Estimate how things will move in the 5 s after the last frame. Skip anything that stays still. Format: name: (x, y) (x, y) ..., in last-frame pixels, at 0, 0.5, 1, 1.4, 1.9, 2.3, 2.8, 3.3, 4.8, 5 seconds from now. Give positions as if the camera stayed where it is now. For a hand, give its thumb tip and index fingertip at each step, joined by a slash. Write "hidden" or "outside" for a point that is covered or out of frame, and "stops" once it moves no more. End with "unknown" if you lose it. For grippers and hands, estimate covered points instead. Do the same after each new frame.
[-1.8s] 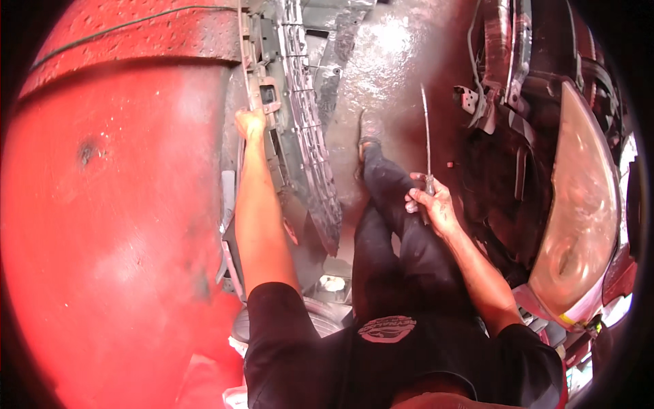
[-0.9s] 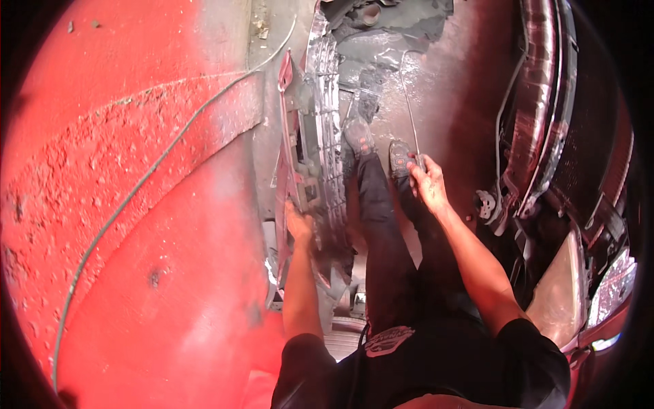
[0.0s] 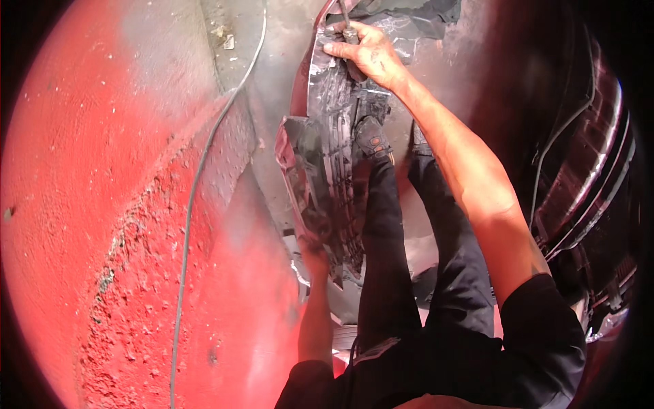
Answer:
long screwdriver: (346, 20) (358, 24) (346, 21) (345, 20) (351, 19) (367, 25) (370, 22) (361, 21) (362, 23) (354, 19)
red and chrome car grille: (327, 194) (315, 195) (310, 200) (307, 198) (308, 197) (313, 200) (330, 199) (338, 195) (310, 201) (302, 203)
dark red car bumper: (301, 92) (301, 94) (302, 38) (301, 31) (307, 30) (304, 96) (305, 100) (309, 98) (313, 24) (305, 23)
left hand: (314, 240)/(311, 238) (307, 237)/(298, 232) (299, 235)/(294, 228) (305, 233)/(294, 229) (309, 233)/(290, 232) (309, 239)/(290, 239) (328, 239)/(318, 237) (347, 234)/(335, 234) (300, 242)/(294, 229) (294, 239)/(292, 230)
right hand: (325, 49)/(329, 36) (339, 42)/(332, 36) (333, 42)/(328, 36) (333, 44)/(326, 37) (338, 41)/(333, 37) (347, 46)/(335, 34) (348, 42)/(337, 32) (340, 46)/(330, 34) (342, 49)/(324, 36) (336, 49)/(322, 36)

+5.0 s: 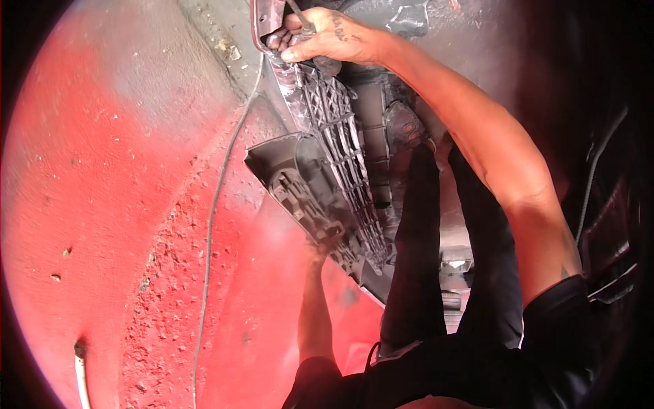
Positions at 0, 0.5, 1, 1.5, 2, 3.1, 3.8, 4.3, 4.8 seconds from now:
long screwdriver: (300, 16) (308, 14) (289, 23) (298, 22) (374, 108) (365, 115) (453, 45) (308, 27) (306, 32)
red and chrome car grille: (334, 199) (338, 200) (336, 207) (351, 203) (361, 199) (363, 212) (379, 206) (364, 204) (342, 206)
dark red car bumper: (262, 36) (256, 27) (249, 28) (250, 31) (277, 129) (277, 129) (277, 129) (286, 113) (262, 33)
left hand: (326, 236)/(324, 227) (334, 239)/(330, 238) (328, 246)/(330, 240) (361, 247)/(358, 240) (365, 243)/(357, 245) (362, 249)/(359, 252) (383, 243)/(379, 242) (371, 242)/(364, 229) (331, 246)/(326, 235)
right hand: (287, 60)/(275, 48) (291, 54)/(273, 47) (284, 62)/(276, 53) (295, 55)/(285, 46) (407, 155)/(395, 113) (378, 142)/(371, 108) (431, 93)/(430, 89) (292, 57)/(284, 45) (290, 69)/(276, 53)

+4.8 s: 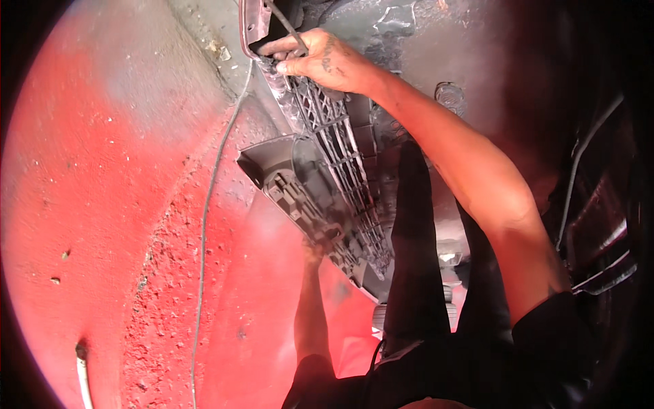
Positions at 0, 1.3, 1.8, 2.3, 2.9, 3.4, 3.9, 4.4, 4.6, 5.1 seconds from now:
long screwdriver: (294, 35) (308, 7) (301, 5) (284, 16) (272, 15) (292, 9) (301, 10) (382, 107) (369, 114) (360, 89)
red and chrome car grille: (332, 202) (350, 220) (368, 207) (362, 207) (356, 202) (356, 202) (341, 206) (337, 197) (331, 202) (326, 200)
dark red car bumper: (251, 36) (283, 137) (282, 140) (280, 158) (281, 165) (285, 161) (285, 147) (277, 101) stops
left hand: (322, 242)/(317, 231) (384, 266)/(372, 262) (406, 246)/(393, 238) (404, 239)/(387, 235) (399, 238)/(383, 232) (399, 235)/(385, 230) (375, 239)/(369, 236) (331, 240)/(324, 233) (326, 243)/(320, 232) (316, 236)/(312, 225)
right hand: (279, 71)/(265, 56) (290, 53)/(274, 41) (289, 57)/(285, 30) (278, 47)/(275, 32) (266, 45)/(281, 36) (273, 42)/(276, 26) (275, 44)/(274, 26) (386, 143)/(387, 129) (385, 149)/(378, 111) (404, 120)/(382, 92)

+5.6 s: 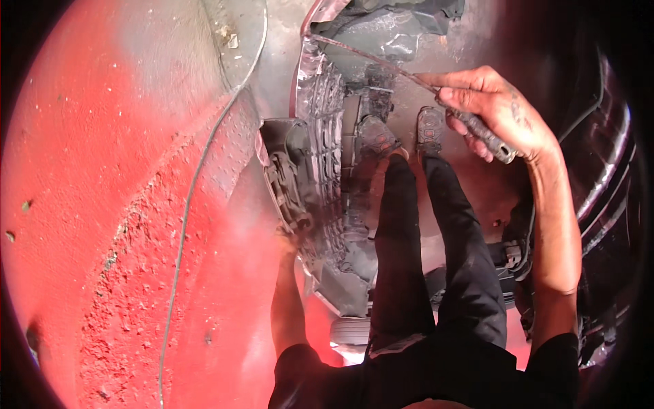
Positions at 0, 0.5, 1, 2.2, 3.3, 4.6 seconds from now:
long screwdriver: (421, 83) (412, 54) (434, 49) (403, 17) (388, 12) (391, 20)
red and chrome car grille: (310, 199) (317, 188) (319, 188) (318, 188) (316, 185) (314, 192)
right hand: (443, 95)/(423, 85) (428, 72)/(422, 58) (452, 59)/(433, 48) (406, 6)/(408, 20) outside/(414, 29) (414, 17)/(416, 40)

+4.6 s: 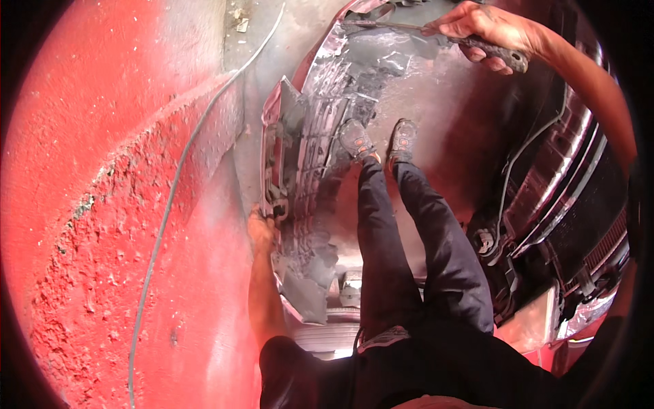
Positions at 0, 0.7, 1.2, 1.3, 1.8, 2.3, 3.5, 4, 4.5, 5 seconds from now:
long screwdriver: (434, 31) (418, 8) (456, 92) (458, 94) (368, 40) (406, 78) (526, 138) (451, 60) (377, 29) (390, 36)
red and chrome car grille: (292, 184) (290, 181) (309, 196) (320, 202) (334, 231) (333, 286) (342, 349) (314, 283) (316, 264) (311, 268)
dark red car bumper: (301, 74) (301, 74) (301, 74) (301, 74) (301, 74) (301, 74) (301, 74) (301, 74) (287, 139) (285, 146)
left hand: (267, 216)/(261, 208) (264, 217)/(260, 207) (300, 239)/(295, 232) (310, 244)/(307, 238) (311, 268)/(305, 261) (285, 320)/(287, 303) (300, 358)/(285, 348) (304, 343)/(286, 333) (312, 328)/(292, 319) (315, 325)/(298, 318)
right hand: (453, 33)/(444, 47) (441, 27)/(436, 21) (459, 110)/(460, 103) (442, 125)/(450, 128) (355, 51)/(358, 36) (396, 99)/(394, 79) (501, 180)/(488, 145) (423, 83)/(420, 76) (358, 27)/(359, 25) (365, 46)/(368, 43)

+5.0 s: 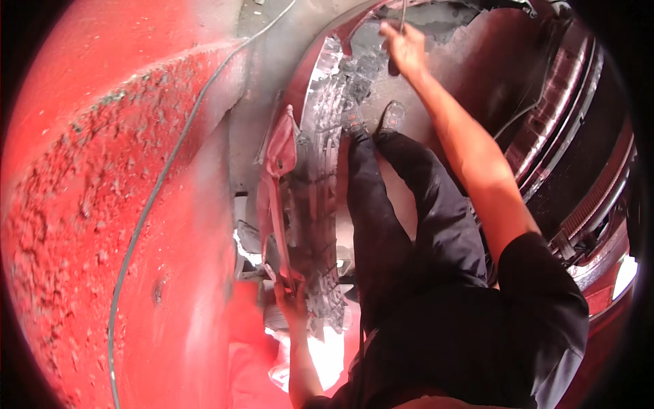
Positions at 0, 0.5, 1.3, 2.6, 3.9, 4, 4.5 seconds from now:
long screwdriver: (402, 22) (508, 81) (593, 354) hidden (447, 214) (428, 370) (322, 352)
red and chrome car grille: (305, 225) (329, 272) (377, 349) (343, 377) (327, 325) (320, 341) (308, 344)
left hand: (306, 284)/(289, 276) (313, 306)/(293, 303) (332, 325)/(326, 328) (306, 312)/(293, 306) (340, 343)/(332, 347) (336, 343)/(327, 347) (325, 339)/(309, 345)
right hand: (381, 27)/(382, 26) (470, 110)/(443, 90) (537, 376)/(545, 366) outside (459, 235)/(449, 203) (418, 342)/(418, 318) (332, 357)/(340, 337)

